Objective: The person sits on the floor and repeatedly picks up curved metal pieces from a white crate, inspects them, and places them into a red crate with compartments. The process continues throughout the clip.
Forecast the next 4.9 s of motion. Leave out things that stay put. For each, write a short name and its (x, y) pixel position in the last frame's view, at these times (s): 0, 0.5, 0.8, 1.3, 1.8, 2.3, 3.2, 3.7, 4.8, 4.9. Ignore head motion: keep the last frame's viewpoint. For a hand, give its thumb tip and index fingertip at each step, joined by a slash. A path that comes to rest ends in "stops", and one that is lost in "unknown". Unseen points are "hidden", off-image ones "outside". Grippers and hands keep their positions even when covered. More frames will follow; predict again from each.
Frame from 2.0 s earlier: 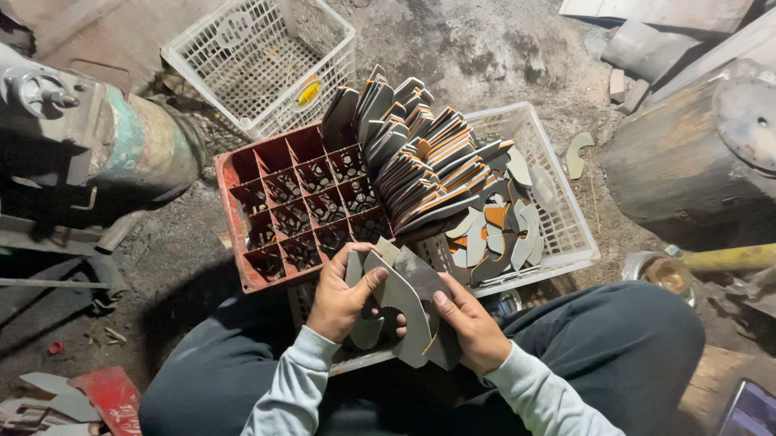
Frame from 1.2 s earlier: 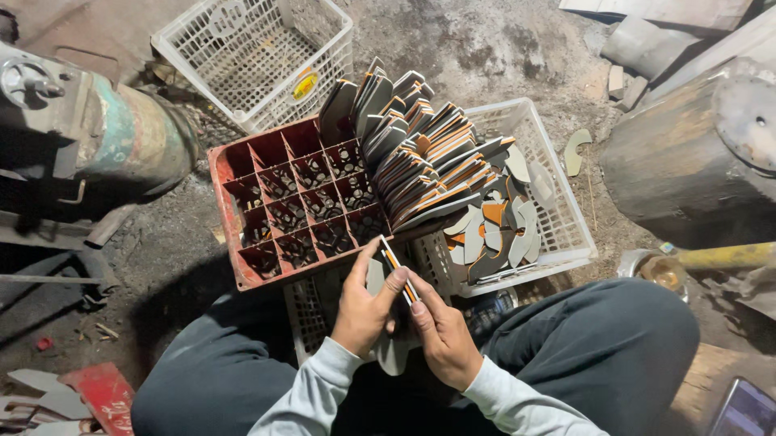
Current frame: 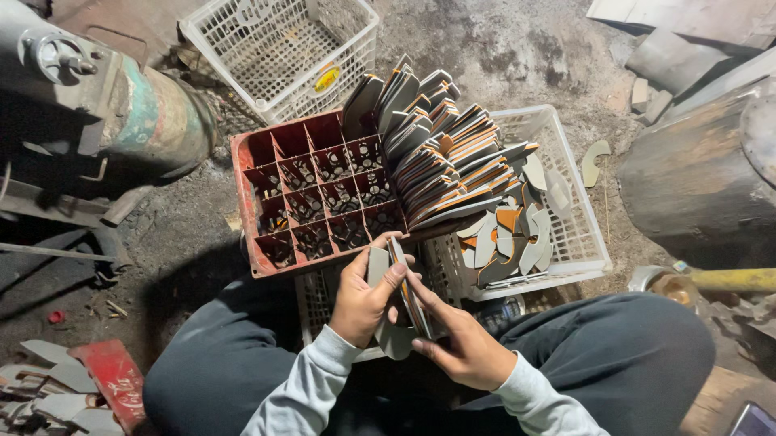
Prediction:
stack of curved metal pieces: (410, 291) (405, 269) (355, 120) (376, 87) (367, 98) (367, 98) (367, 98) (367, 98) hidden hidden
stack of curved metal pieces: hidden hidden hidden hidden hidden (336, 232) (437, 296) (420, 333) (435, 317) (434, 313)
left hand: (402, 263)/(398, 232) (403, 261)/(397, 254) (330, 130)/(333, 106) (356, 107)/(355, 89) (339, 127)/(333, 81) (321, 168)/(360, 189) (448, 275)/(444, 254) (420, 276)/(428, 284) (413, 264)/(420, 272) (409, 263)/(420, 271)
right hand: (418, 342)/(410, 274) (417, 321)/(423, 257) (452, 289)/(482, 230) (496, 259)/(508, 225) (570, 205)/(567, 198) (512, 245)/(547, 228) (447, 268)/(446, 260) (491, 262)/(478, 251) (507, 223)/(504, 210) (512, 239)/(520, 213)

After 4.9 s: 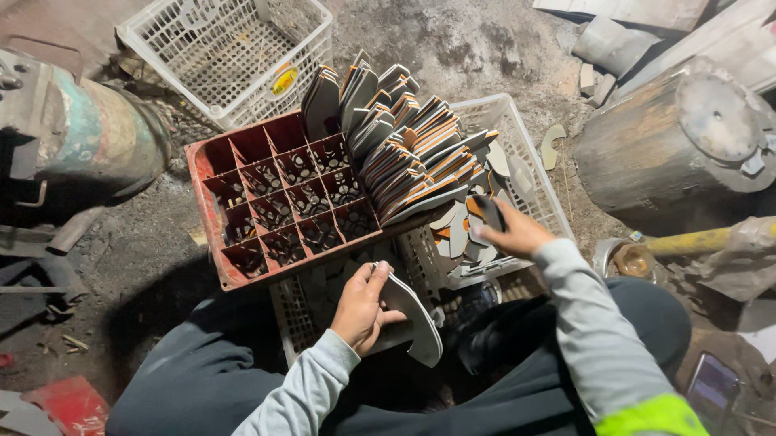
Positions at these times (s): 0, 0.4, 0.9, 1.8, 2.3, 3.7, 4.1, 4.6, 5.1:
stack of curved metal pieces: (411, 312) (426, 316) (413, 317) (386, 302) (385, 293) (329, 88) (332, 96) stops
left hand: (382, 264)/(393, 271) (395, 273)/(406, 276) (390, 280)/(396, 275) (355, 257)/(374, 250) (364, 264)/(375, 246) (312, 96)/(321, 75) (316, 122)/(309, 92) (319, 122)/(288, 76) (337, 260)/(320, 233)
right hand: (482, 230)/(487, 204) (436, 307)/(419, 298) (426, 304)/(415, 282) (397, 347)/(391, 297) (400, 341)/(389, 294) (418, 299)/(438, 254) (419, 299)/(430, 274) (506, 205)/(496, 199) (475, 236)/(469, 233)

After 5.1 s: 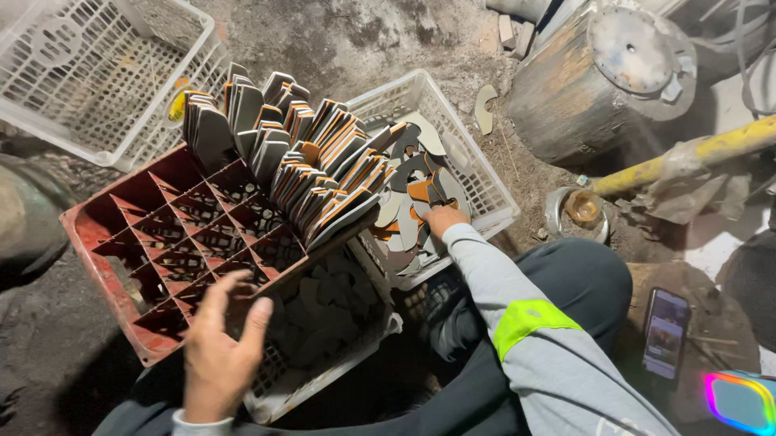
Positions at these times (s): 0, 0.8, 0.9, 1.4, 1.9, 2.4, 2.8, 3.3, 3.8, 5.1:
stack of curved metal pieces: hidden hidden hidden hidden (402, 226) (354, 330) (369, 342) (369, 339) (339, 330) (351, 335)
left hand: (267, 302)/(244, 275) (290, 298)/(277, 274) (289, 300)/(276, 273) (292, 300)/(280, 275) (338, 295)/(322, 271) (323, 299)/(333, 293) (343, 298)/(361, 297) (355, 298)/(363, 287) (318, 295)/(316, 288) (334, 304)/(333, 281)
right hand: (433, 219)/(428, 218) (453, 189)/(462, 171) (444, 198)/(453, 175) (433, 209)/(453, 190) (418, 236)/(417, 218) (420, 192)/(416, 185) (448, 199)/(460, 172) (445, 201)/(449, 177) (446, 186)/(453, 174) (351, 309)/(342, 293)

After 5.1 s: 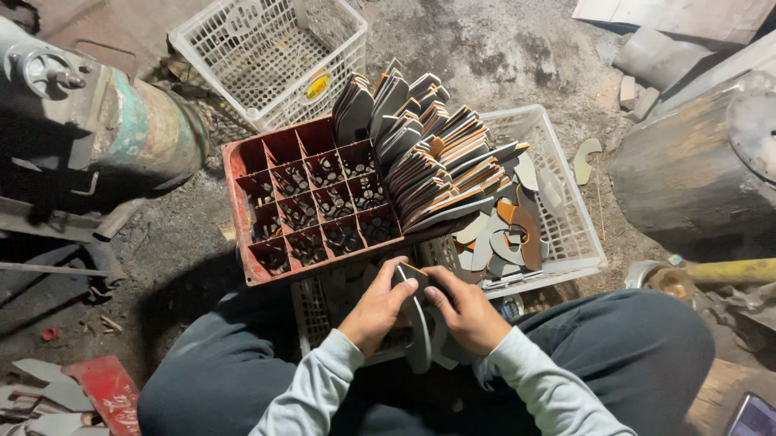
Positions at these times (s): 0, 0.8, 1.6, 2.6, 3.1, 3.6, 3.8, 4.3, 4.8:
stack of curved metal pieces: (420, 312) (381, 274) (388, 289) (364, 109) (357, 104) (359, 108) (358, 113) (364, 109) (364, 109)
left hand: (413, 281)/(411, 262) (350, 245)/(356, 225) (374, 255)/(379, 229) (343, 124)/(352, 101) (366, 129)/(375, 103) (358, 116)/(350, 65) (357, 122)/(350, 66) (372, 253)/(372, 234) (442, 303)/(439, 293)
right hand: (429, 289)/(422, 273) (410, 316)/(401, 269) (404, 354)/(392, 297) (426, 285)/(430, 251) (426, 292)/(424, 273) (428, 295)/(432, 277) (468, 261)/(467, 247) (482, 252)/(495, 237) (517, 213)/(534, 195)

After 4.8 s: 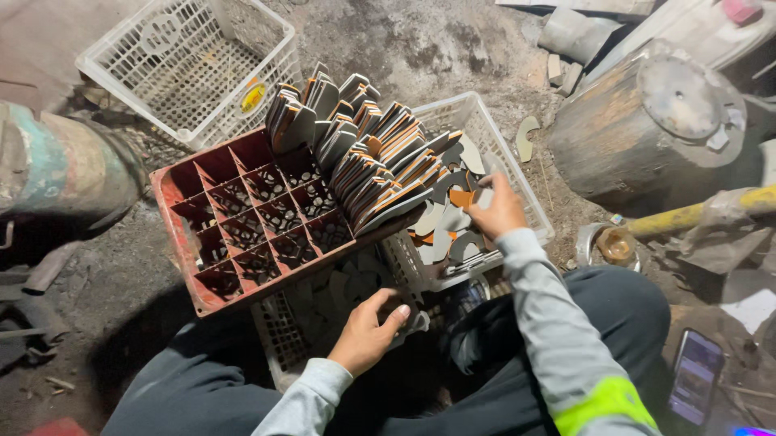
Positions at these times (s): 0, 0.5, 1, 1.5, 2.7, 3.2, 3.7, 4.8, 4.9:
stack of curved metal pieces: (398, 315) (387, 313) (369, 314) (396, 314) (397, 336) (387, 339) (398, 325) stops
left hand: (406, 310)/(403, 300) (377, 301)/(391, 278) (346, 268)/(383, 280) (361, 275)/(374, 284) (381, 291)/(396, 283) (380, 289)/(391, 287) (375, 286)/(375, 291) (360, 293)/(372, 293) (362, 294)/(370, 290)
right hand: (471, 206)/(485, 186) (441, 229)/(441, 233) (430, 220)/(446, 208) (484, 219)/(489, 207) (484, 189)/(485, 184) (476, 202)/(484, 188) (515, 251)/(517, 246) (430, 325)/(420, 313) (424, 329)/(411, 306)

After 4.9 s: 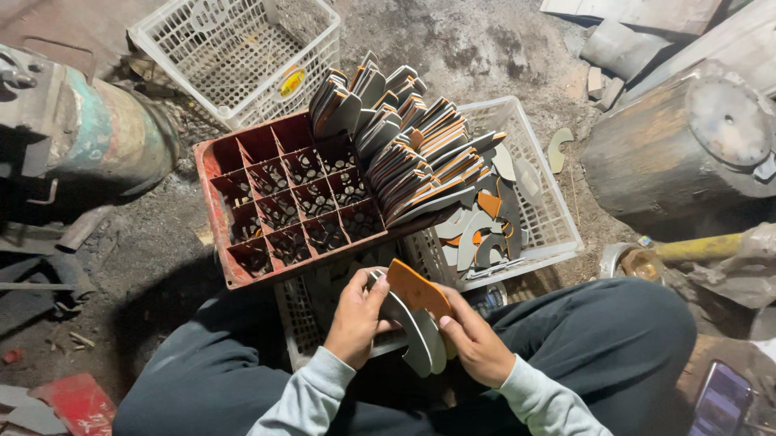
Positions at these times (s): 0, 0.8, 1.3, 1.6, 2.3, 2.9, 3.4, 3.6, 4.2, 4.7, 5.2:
stack of curved metal pieces: (418, 315) (406, 306) (385, 286) (387, 292) (373, 256) (339, 112) (338, 123) stops
gray curved metal piece: hidden hidden hidden hidden hidden hidden hidden hidden hidden (458, 219) (443, 315)
left hand: (385, 279)/(392, 276) (377, 278)/(390, 278) (363, 263)/(372, 242) (363, 260)/(371, 240) (373, 264)/(368, 258) (321, 132)/(327, 108) (332, 143)/(320, 128) (333, 144)/(311, 123) (375, 276)/(366, 258) (375, 280)/(366, 263) (414, 297)/(423, 258)
right hand: (442, 319)/(430, 295) (426, 315)/(412, 283) (408, 327)/(397, 284) (404, 344)/(391, 291) (386, 317)/(382, 259) (417, 284)/(429, 246) (420, 302)/(429, 288) (478, 231)/(468, 221) (461, 237)/(455, 229) (468, 237)/(462, 234) (475, 343)/(447, 320)

